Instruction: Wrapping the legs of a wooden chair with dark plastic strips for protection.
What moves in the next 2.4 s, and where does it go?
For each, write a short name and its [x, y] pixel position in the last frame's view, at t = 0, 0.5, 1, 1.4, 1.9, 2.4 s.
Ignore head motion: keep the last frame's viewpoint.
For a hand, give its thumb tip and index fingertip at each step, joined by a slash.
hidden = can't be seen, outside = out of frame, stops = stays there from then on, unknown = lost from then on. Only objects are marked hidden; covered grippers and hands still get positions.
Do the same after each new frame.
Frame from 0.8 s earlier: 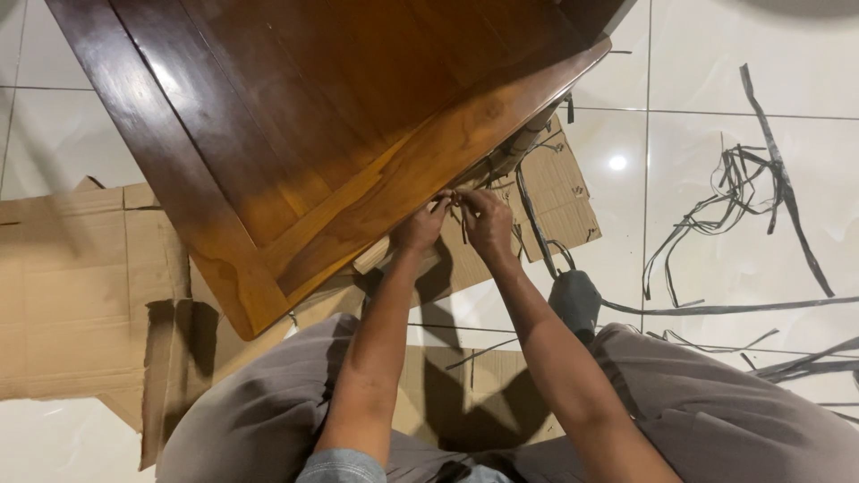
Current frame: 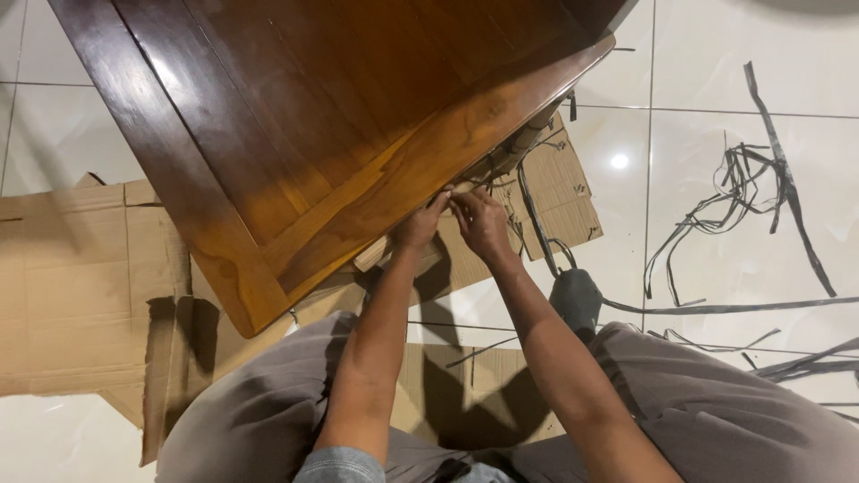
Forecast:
left hand: [444, 197]/[436, 201] [448, 202]/[438, 196] [428, 205]/[434, 195] [428, 202]/[430, 194] [426, 199]/[425, 194] [442, 186]/[437, 179]
right hand: [453, 203]/[454, 197] [464, 194]/[460, 205] [467, 196]/[467, 204] [475, 203]/[474, 210] [476, 202]/[473, 209] [471, 204]/[470, 203]

